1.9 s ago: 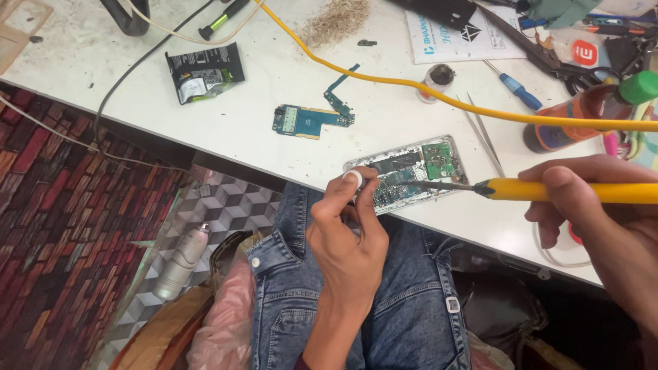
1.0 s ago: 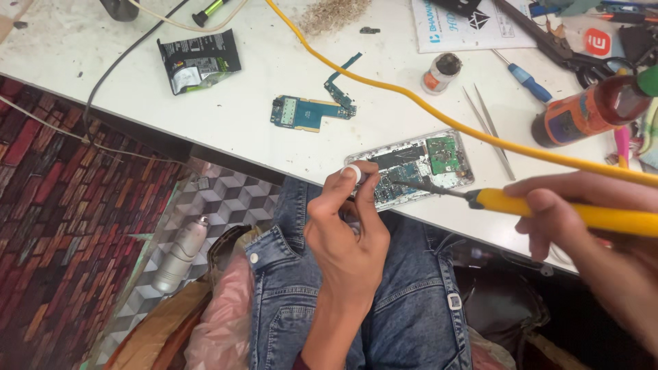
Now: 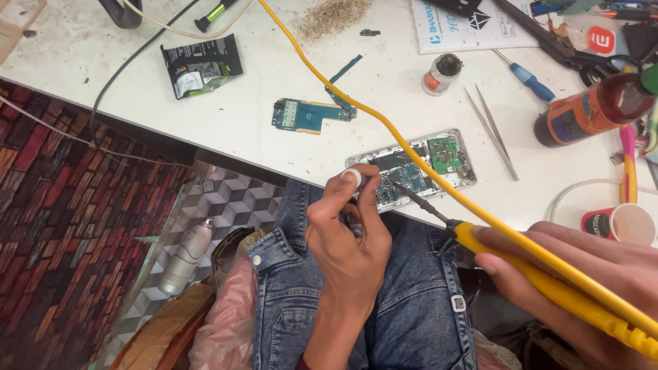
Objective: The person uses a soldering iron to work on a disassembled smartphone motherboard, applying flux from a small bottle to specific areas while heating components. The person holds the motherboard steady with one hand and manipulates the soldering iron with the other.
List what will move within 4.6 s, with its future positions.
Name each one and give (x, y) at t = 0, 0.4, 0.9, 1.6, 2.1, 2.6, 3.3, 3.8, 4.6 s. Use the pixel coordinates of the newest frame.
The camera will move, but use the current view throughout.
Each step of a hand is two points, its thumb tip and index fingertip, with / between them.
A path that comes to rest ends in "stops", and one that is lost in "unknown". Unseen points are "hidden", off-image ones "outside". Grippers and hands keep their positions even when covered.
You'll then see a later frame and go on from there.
yellow soldering iron: (519, 263) (527, 269) (542, 267) (562, 270) (586, 276) (595, 273) (598, 268) (627, 268) (648, 267)
purple screwdriver with white cap: (359, 180) (357, 182) (360, 178) (362, 175) (366, 172) (365, 170) (365, 164) (367, 158) (372, 154)
left hand: (372, 184)/(348, 182) (371, 184)/(345, 182) (375, 180)/(349, 178) (378, 178)/(349, 175) (382, 176)/(353, 173) (381, 174)/(347, 171) (382, 168)/(348, 162) (384, 164)/(348, 157) (391, 156)/(353, 157)
right hand: (495, 272)/(485, 232) (494, 276)/(483, 232) (512, 266)/(501, 227) (536, 267)/(523, 233) (544, 275)/(530, 235) (559, 266)/(544, 231) (569, 261)/(548, 224) (579, 259)/(561, 218) (598, 260)/(574, 215)

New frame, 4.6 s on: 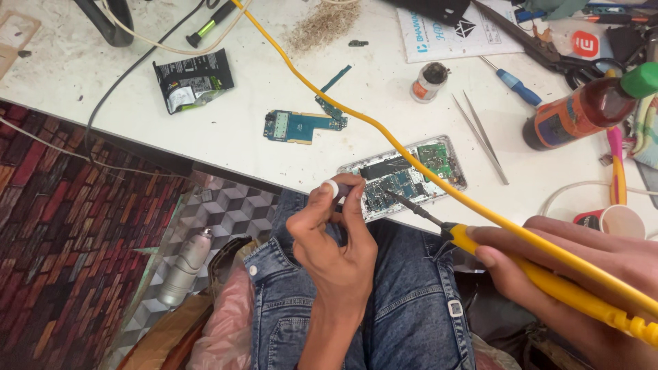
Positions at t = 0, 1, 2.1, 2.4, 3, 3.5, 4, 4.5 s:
yellow soldering iron: (517, 265) (540, 266) (614, 268) (619, 266) (646, 264) outside outside outside
purple screwdriver with white cap: (342, 190) (349, 186) (375, 172) (376, 170) (383, 166) (388, 159) (397, 152) (414, 144)
left hand: (357, 190)/(328, 194) (365, 187)/(334, 189) (390, 175)/(357, 176) (392, 173)/(359, 174) (399, 168)/(365, 169) (404, 162)/(370, 162) (415, 158)/(377, 154) (430, 148)/(395, 142)
right hand: (489, 261)/(479, 231) (509, 267)/(493, 234) (571, 264)/(552, 227) (577, 264)/(554, 226) (597, 262)/(572, 226) (612, 259)/(584, 220) (648, 253)/(614, 210) outside/(641, 212)

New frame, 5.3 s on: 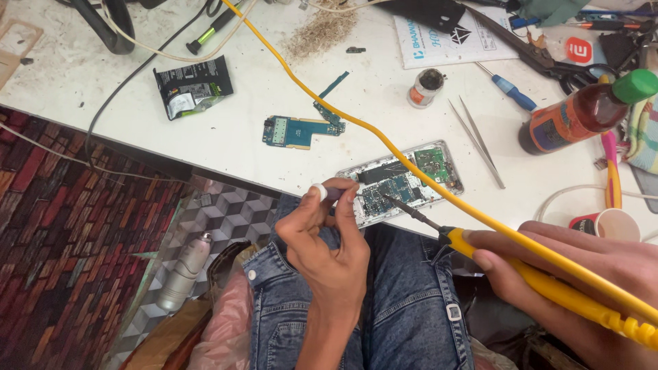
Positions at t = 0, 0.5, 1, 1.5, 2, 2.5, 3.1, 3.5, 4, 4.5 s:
yellow soldering iron: (516, 267) (471, 271) (460, 274) (440, 275) (439, 276) (462, 276) (452, 274) (446, 276) (466, 277) (487, 279)
purple screwdriver with white cap: (334, 194) (315, 205) (312, 209) (306, 215) (303, 216) (311, 211) (307, 211) (305, 214) (313, 210) (320, 207)
left hand: (348, 196)/(317, 195) (327, 207)/(298, 205) (324, 211)/(296, 211) (319, 215)/(292, 214) (316, 217)/(289, 216) (325, 212)/(296, 213) (320, 211)/(292, 212) (319, 214)/(290, 213) (329, 210)/(298, 208) (335, 209)/(303, 207)
right hand: (484, 267)/(472, 241) (445, 271)/(439, 249) (435, 272)/(431, 250) (419, 272)/(414, 250) (419, 275)/(413, 252) (437, 275)/(431, 251) (430, 274)/(423, 250) (425, 276)/(418, 250) (450, 277)/(440, 249) (464, 277)/(454, 251)

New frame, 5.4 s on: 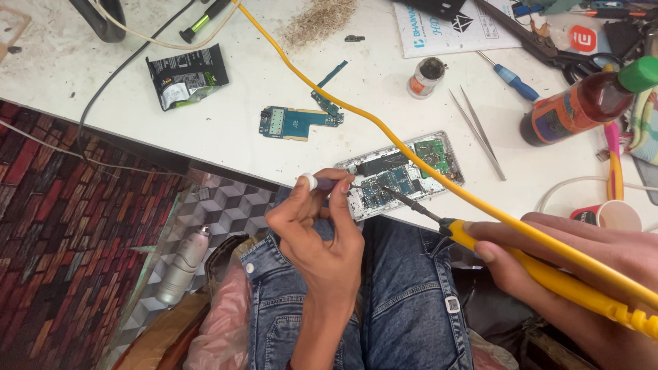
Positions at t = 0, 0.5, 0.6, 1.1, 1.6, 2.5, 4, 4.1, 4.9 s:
yellow soldering iron: (516, 259) (517, 256) (563, 250) outside outside outside hidden hidden hidden
purple screwdriver with white cap: (326, 184) (325, 183) (344, 175) (485, 87) (558, 28) outside outside outside hidden
left hand: (343, 186)/(308, 182) (343, 187)/(309, 182) (366, 173)/(328, 166) (499, 107)/(464, 79) (570, 58)/outside (607, 32)/outside unknown
right hand: (491, 255)/(478, 228) (494, 254)/(483, 227) (552, 243)/(532, 214) unknown

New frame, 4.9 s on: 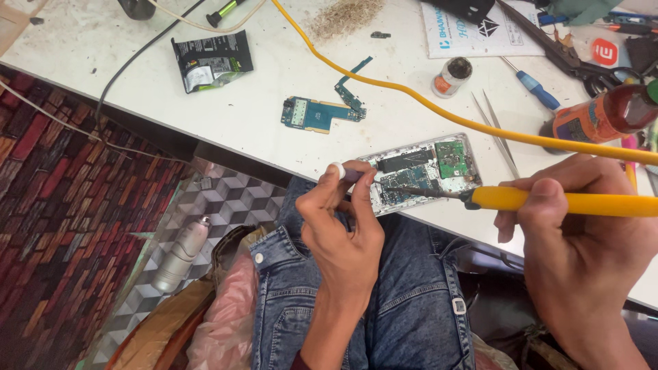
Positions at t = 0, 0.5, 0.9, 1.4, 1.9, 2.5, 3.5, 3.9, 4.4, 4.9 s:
yellow soldering iron: (522, 199) (529, 205) (544, 205) (561, 203) (573, 205) (582, 204) (599, 205) (611, 205) (615, 204) (633, 207)
purple screwdriver with white cap: (352, 176) (356, 177) (361, 176) (366, 174) (371, 174) (373, 172) (380, 171) (397, 170) (398, 168) (403, 161)
left hand: (368, 181)/(337, 172) (371, 180)/(340, 171) (377, 181)/(346, 170) (382, 180)/(352, 170) (386, 179)/(356, 168) (389, 178)/(358, 169) (395, 178)/(364, 166) (407, 177)/(378, 165) (408, 176)/(381, 160) (415, 169)/(377, 147)
right hand: (540, 182)/(541, 195) (547, 185)/(543, 199) (560, 183)/(555, 199) (574, 178)/(566, 197) (584, 177)/(576, 199) (595, 174)/(584, 198) (608, 174)/(601, 201) (616, 175)/(611, 201) (624, 171)/(615, 200) (627, 182)/(619, 199)

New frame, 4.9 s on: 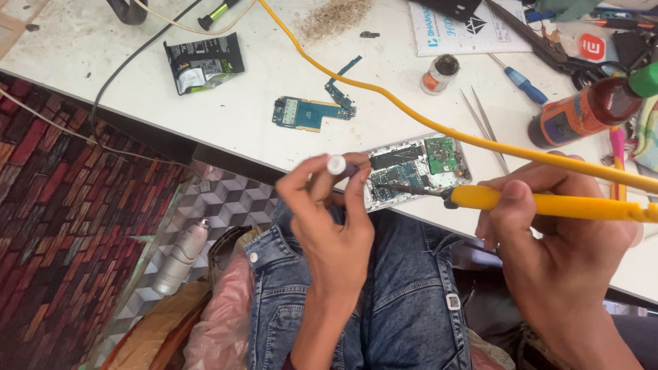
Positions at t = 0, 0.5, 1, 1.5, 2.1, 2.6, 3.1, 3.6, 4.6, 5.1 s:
yellow soldering iron: (514, 200) (516, 200) (506, 202) (507, 192) (542, 80) (527, 82) (526, 79) (543, 79) (533, 64) (538, 84)
small white flux bottle with orange label: (439, 74) (439, 74) (439, 74) (439, 74) (439, 74) (434, 80) (440, 68) (450, 79) (439, 93) (452, 92)
left hand: (359, 175)/(324, 159) (349, 173)/(351, 158) (343, 174)/(346, 167) (339, 177)/(349, 170) (344, 180)/(350, 169) (347, 178)/(352, 166) stops
right hand: (507, 181)/(507, 194) (511, 181)/(514, 197) (506, 184)/(507, 198) (528, 202)/(525, 195) (577, 89)/(570, 77) (509, 75)/(512, 66) (514, 77)/(515, 60) (548, 78)/(548, 64) (548, 57)/(537, 59) (581, 69)/(552, 81)

